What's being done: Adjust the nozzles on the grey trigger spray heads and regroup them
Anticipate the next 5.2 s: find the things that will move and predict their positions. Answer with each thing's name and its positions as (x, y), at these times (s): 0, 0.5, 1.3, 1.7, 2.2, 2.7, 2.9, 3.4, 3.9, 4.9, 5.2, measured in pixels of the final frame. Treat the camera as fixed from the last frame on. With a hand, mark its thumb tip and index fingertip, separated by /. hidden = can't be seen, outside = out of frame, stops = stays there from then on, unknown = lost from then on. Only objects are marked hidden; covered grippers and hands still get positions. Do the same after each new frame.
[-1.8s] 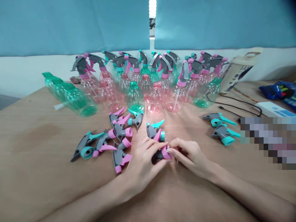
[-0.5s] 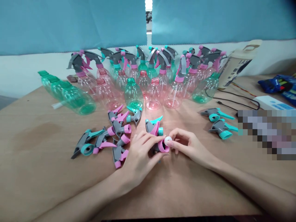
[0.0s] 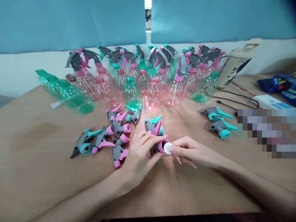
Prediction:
grey and pink spray head: (160, 146) (163, 149) (163, 149) (164, 150) (163, 150) (165, 152) (171, 153) (190, 164) (222, 166) (219, 130) (208, 120)
grey and teal spray head: (152, 125) (152, 125) (152, 125) (152, 125) (152, 125) (152, 125) (152, 125) (152, 125) (152, 125) (160, 133) (163, 137)
small white gasket disc: (168, 148) (167, 149) (167, 150) (168, 151) (167, 150) (168, 154) (175, 155) (196, 167) (233, 167) hidden hidden
left hand: (166, 150)/(167, 140) (168, 153)/(171, 144) (167, 153)/(169, 142) (168, 154)/(170, 144) (167, 153)/(170, 143) (172, 156)/(173, 144) (176, 157)/(177, 142) (189, 164)/(197, 147) (227, 182)/(215, 147) (164, 139)/(166, 133) (165, 143)/(168, 137)
right hand: (168, 149)/(182, 163) (170, 139)/(180, 150) (173, 153)/(171, 152) (172, 154)/(168, 153) (169, 153)/(167, 149) (175, 158)/(169, 153) (183, 163)/(181, 153) (199, 175)/(197, 172) (220, 164)/(213, 153) (211, 136)/(217, 112) (200, 127)/(202, 111)

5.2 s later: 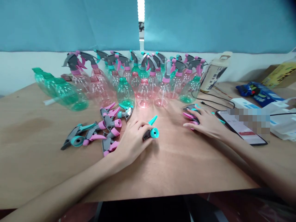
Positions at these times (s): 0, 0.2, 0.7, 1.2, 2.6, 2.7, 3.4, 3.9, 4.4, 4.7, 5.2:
grey and pink spray head: (191, 118) (184, 119) (184, 114) (184, 115) (187, 119) stops
grey and teal spray head: (150, 132) (151, 132) (152, 131) (151, 133) (147, 134) (148, 134) (151, 137) stops
grey and teal spray head: (192, 109) (184, 110) (183, 107) stops
small white gasket disc: (155, 133) (155, 133) (155, 133) (153, 134) (149, 134) (150, 134) (153, 138) (153, 140) (154, 141) (155, 141) (157, 140)
left hand: (151, 136)/(155, 132) (152, 137)/(155, 132) (154, 138)/(155, 130) (154, 139)/(153, 130) (145, 137)/(150, 128) (145, 138)/(152, 129) (150, 142)/(155, 135) (150, 143)/(154, 140) (151, 143)/(154, 142) (153, 143)/(154, 142) (153, 145)/(155, 138)
right hand: (185, 125)/(187, 111) (179, 126)/(182, 112) (179, 121)/(180, 110) (176, 121)/(178, 112) (144, 154)/(146, 131) (144, 155)/(146, 132) (149, 149)/(150, 137) (148, 151)/(147, 138) (148, 151)/(147, 141) (147, 151)/(148, 140) (148, 148)/(151, 141)

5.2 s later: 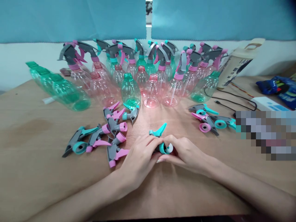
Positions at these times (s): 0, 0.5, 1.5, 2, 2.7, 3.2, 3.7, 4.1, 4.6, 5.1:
grey and teal spray head: (161, 144) (156, 141) (157, 141) (158, 141) (156, 141) (158, 140) (161, 140) (161, 138) (163, 139) (163, 143)
small white gasket disc: (170, 148) (164, 141) (165, 146) (163, 145) (162, 144) (163, 143) stops
left hand: (164, 153)/(166, 146) (159, 147)/(163, 138) (161, 149)/(166, 141) (161, 149)/(165, 142) (161, 146)/(163, 138) (161, 144)/(165, 135) (161, 147)/(167, 135) (159, 143)/(166, 134) (161, 147)/(168, 133) (162, 149)/(168, 136)
right hand: (160, 159)/(161, 148) (162, 144)/(170, 145) (164, 146)/(169, 148) (162, 149)/(172, 146) (167, 147)/(166, 145) (167, 148)/(165, 142) (167, 147)/(164, 142) (168, 145)/(165, 142) (169, 145)/(165, 143) (166, 153)/(166, 145)

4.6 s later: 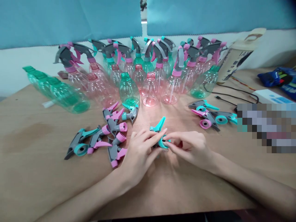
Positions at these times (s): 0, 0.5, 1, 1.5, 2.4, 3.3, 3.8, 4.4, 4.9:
grey and pink spray head: (207, 120) (207, 120) (207, 120) (207, 120) (199, 115) (203, 118) stops
grey and teal spray head: (161, 139) (161, 139) (166, 145) (216, 139) (217, 129) (225, 133) stops
grey and pink spray head: (97, 140) (97, 140) (97, 140) (97, 140) hidden (100, 137) hidden hidden (124, 156)
grey and teal spray head: (78, 144) (78, 144) (78, 144) (78, 144) (76, 146) (91, 140) hidden hidden (93, 136)
grey and pink spray head: (115, 151) (115, 151) (115, 151) (117, 151) (120, 151) (102, 158) (102, 154) (102, 150) (102, 150)
grey and pink spray head: (115, 127) (115, 127) (115, 127) (115, 127) (115, 127) (115, 127) (117, 134) (123, 139) (125, 135)
grey and pink spray head: (110, 112) (110, 112) (110, 112) (110, 112) (110, 112) (110, 112) (111, 118) (116, 121) (115, 118)
grey and teal spray head: (132, 113) (132, 113) (132, 113) (132, 113) (132, 113) (132, 113) (132, 115) (132, 125) (135, 122)
small white gasket disc: (165, 141) (165, 142) (168, 146) (218, 142) hidden hidden hidden hidden hidden
small white gasket disc: hidden hidden hidden hidden hidden (94, 136) hidden hidden (120, 153)
left hand: (161, 146)/(167, 132) (162, 147)/(168, 135) (168, 152)/(166, 140) (144, 154)/(144, 146) (123, 144)/(114, 141) (94, 142)/(97, 133) unknown
right hand: (169, 143)/(165, 142) (167, 151)/(166, 143) (163, 157)/(163, 139) (211, 149)/(210, 137) (197, 124)/(197, 111) (170, 123)/(172, 112) (112, 145)/(112, 125) (114, 138)/(114, 120) (118, 120)/(119, 129)

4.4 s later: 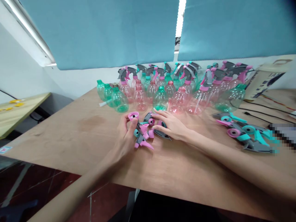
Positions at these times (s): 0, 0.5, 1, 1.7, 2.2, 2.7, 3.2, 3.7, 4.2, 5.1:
grey and pink spray head: hidden (162, 141) (189, 132) (191, 136) (194, 136) (188, 134) (188, 135) (189, 135) (190, 135) (192, 136)
grey and pink spray head: (158, 131) (163, 127) stops
grey and teal spray head: (162, 125) (164, 122) (166, 120) stops
small white gasket disc: hidden (162, 137) (192, 128) (192, 136) (196, 139) (190, 134) (191, 135) (192, 136) (193, 137) (196, 138)
right hand: (153, 129)/(150, 117) (163, 114)/(157, 122) (202, 124)/(200, 125) (200, 134)/(197, 133) (205, 130)/(206, 123) (195, 144)/(192, 135) (194, 144)/(191, 134) (195, 143)/(190, 135) (195, 142)/(191, 135) (195, 145)/(196, 139)

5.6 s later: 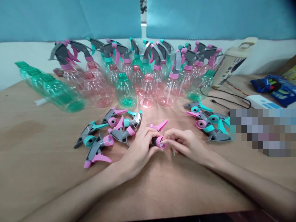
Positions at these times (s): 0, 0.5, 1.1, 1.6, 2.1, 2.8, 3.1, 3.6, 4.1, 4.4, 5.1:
small white gasket disc: (163, 143) (167, 133) (171, 126) (175, 128) (169, 143) (165, 143) (164, 142) stops
left hand: (162, 147)/(164, 140) (157, 141)/(160, 137) (157, 142)/(160, 137) (159, 142)/(161, 136) (162, 147)/(166, 140) (162, 148)/(167, 142) (162, 147)/(167, 140) stops
right hand: (165, 141)/(165, 145) (172, 131)/(170, 134) (170, 129)/(167, 124) (175, 126)/(181, 139) (168, 137)/(180, 152) (174, 132)/(179, 145) (170, 141)/(170, 142) (170, 145)/(166, 142) (170, 145)/(166, 142) (167, 145)/(164, 143) (168, 143)/(165, 140)

